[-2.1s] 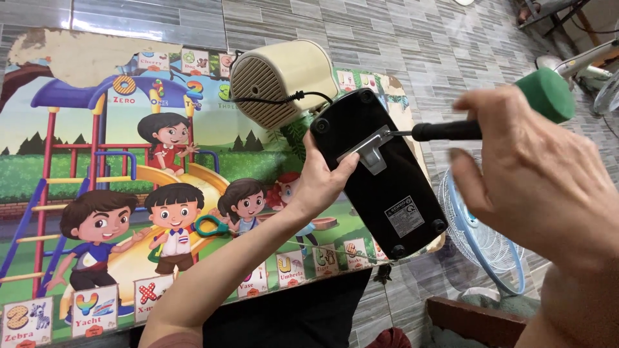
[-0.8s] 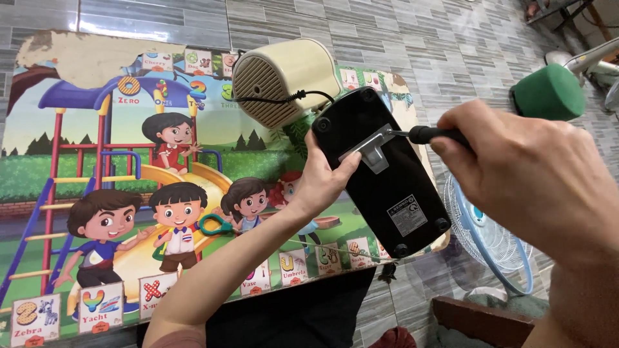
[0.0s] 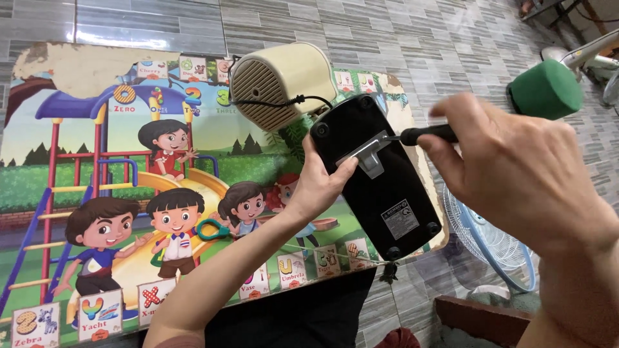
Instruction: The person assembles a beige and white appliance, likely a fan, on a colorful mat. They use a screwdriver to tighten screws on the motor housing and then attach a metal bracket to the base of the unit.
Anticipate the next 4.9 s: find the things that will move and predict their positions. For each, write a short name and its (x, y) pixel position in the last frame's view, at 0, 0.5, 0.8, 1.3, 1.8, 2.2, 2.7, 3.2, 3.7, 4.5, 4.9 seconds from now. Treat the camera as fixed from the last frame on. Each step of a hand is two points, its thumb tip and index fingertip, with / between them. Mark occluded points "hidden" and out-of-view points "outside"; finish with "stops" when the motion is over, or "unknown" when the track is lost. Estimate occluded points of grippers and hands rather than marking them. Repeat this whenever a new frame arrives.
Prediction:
beige and white fan body with black base: (343, 143) (343, 144) (344, 145) (346, 143) (357, 149) (356, 154) (355, 158) (339, 156) (330, 153) stops
black-handled screwdriver: (426, 135) (418, 136) (420, 140) (424, 134) (449, 134) (446, 136) (442, 139) (414, 151) (389, 214) (371, 216) (370, 217)
left hand: (352, 161)/(326, 123) (352, 159)/(327, 126) (351, 159)/(326, 125) (350, 159)/(326, 129) (360, 169)/(335, 135) (357, 171)/(332, 142) (357, 173)/(335, 143) (344, 172)/(327, 142) (344, 197)/(335, 179) (340, 198)/(336, 188) (336, 196)/(334, 185)
right hand: (432, 132)/(455, 112) (415, 140)/(431, 125) (431, 158)/(429, 144) (420, 152)/(433, 135) (433, 146)/(455, 119) (426, 141)/(441, 112) (433, 145)/(449, 123) (412, 172)/(435, 161) (394, 244)/(399, 232) (356, 253)/(357, 237) (357, 236)/(365, 220)

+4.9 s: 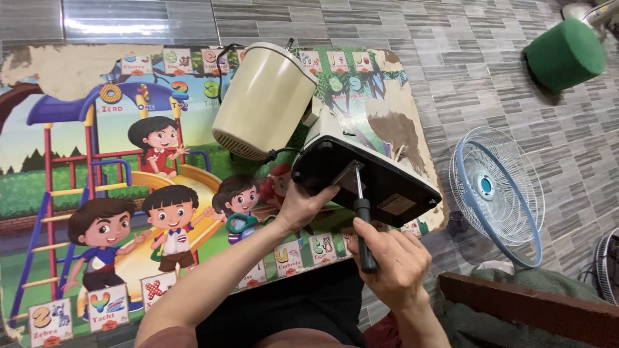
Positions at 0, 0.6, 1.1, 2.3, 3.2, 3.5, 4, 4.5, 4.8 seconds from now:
right hand: (351, 235)/(358, 221) (345, 236)/(356, 235) (348, 240)/(353, 245) (342, 243)/(350, 240) (355, 243)/(366, 241) (348, 244)/(358, 248) (342, 240)/(352, 237) (345, 233)/(365, 234) (346, 235)/(354, 243)

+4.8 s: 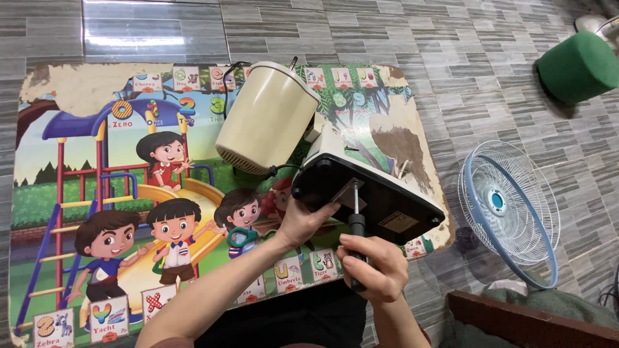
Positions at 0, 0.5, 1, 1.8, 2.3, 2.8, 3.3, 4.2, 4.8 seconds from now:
beige and white fan body with black base: (326, 159) (326, 159) (327, 159) (324, 157) (322, 158) (298, 172) (302, 168) (298, 163) (310, 156)
black-handled screwdriver: (357, 233) (352, 231) (363, 232) (367, 231) (450, 267) (435, 188) (364, 152) (483, 181) (346, 243)
small metal screw: (352, 149) (352, 149) (352, 149) (352, 149) (352, 149) (352, 149) hidden hidden (319, 221)
left hand: (334, 207)/(333, 193) (334, 205)/(332, 191) (335, 207)/(334, 192) (335, 205)/(333, 191) (332, 208)/(326, 184) (297, 223)/(291, 207) (303, 216)/(301, 203) (304, 215)/(308, 195) (306, 211)/(312, 186)
right hand: (339, 251)/(346, 259) (336, 260)/(346, 252) (350, 251)/(374, 277) (359, 257)/(375, 274) (491, 283)/(485, 274) (420, 189)/(422, 184) (346, 157)/(339, 143) (452, 168)/(454, 162) (328, 238)/(332, 227)

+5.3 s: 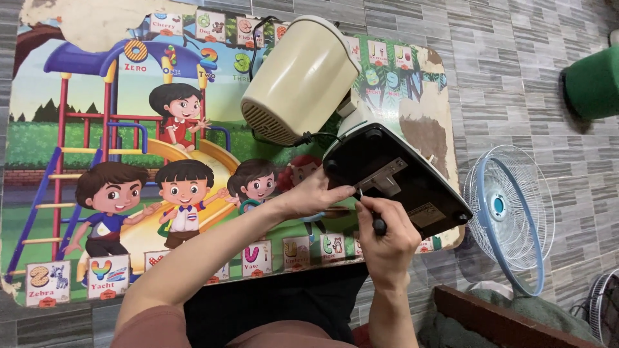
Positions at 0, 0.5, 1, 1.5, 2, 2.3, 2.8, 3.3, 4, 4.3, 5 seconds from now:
beige and white fan body with black base: (355, 135) (356, 134) (360, 130) (365, 129) (367, 127) (367, 128) (367, 129) (366, 131) (367, 130) (367, 129) (393, 118)
black-handled screwdriver: (375, 218) (380, 210) (397, 249) (405, 240) (402, 240) (404, 241) (403, 238) (394, 236) (395, 235) (397, 231) (423, 215)
small metal screw: (360, 191) (362, 188) (363, 185) (370, 186) (374, 185) (375, 185) (375, 185) (373, 185) (373, 183) (373, 183) (397, 162)
left hand: (348, 193)/(358, 171) (352, 195)/(358, 169) (358, 188)/(359, 165) (366, 188)/(363, 174) (366, 185)/(371, 171) (367, 186)/(370, 169) (368, 187)/(370, 169) (365, 189)/(367, 173) (365, 188)/(368, 170) (365, 187)/(369, 171) (388, 165)/(387, 183)
right hand: (358, 206)/(365, 201) (354, 190)/(361, 191) (403, 232)/(395, 225) (401, 261)/(425, 265) (396, 261)/(418, 270) (399, 262)/(421, 270) (399, 260)/(420, 267) (380, 267)/(393, 271) (390, 261)/(394, 275) (402, 260)/(411, 266) (445, 243)/(454, 225)

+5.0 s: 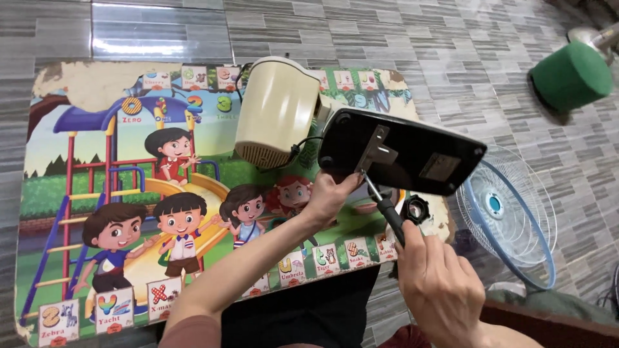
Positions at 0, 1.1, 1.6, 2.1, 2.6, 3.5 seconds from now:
left hand: (357, 176)/(360, 192) (368, 178)/(371, 190) (368, 178)/(370, 192) (367, 177)/(372, 176) stops
right hand: (415, 236)/(417, 217) (416, 253)/(424, 227) (411, 242)/(415, 227) (421, 232)/(419, 224) (421, 224)/(416, 210) (413, 227)/(432, 216)

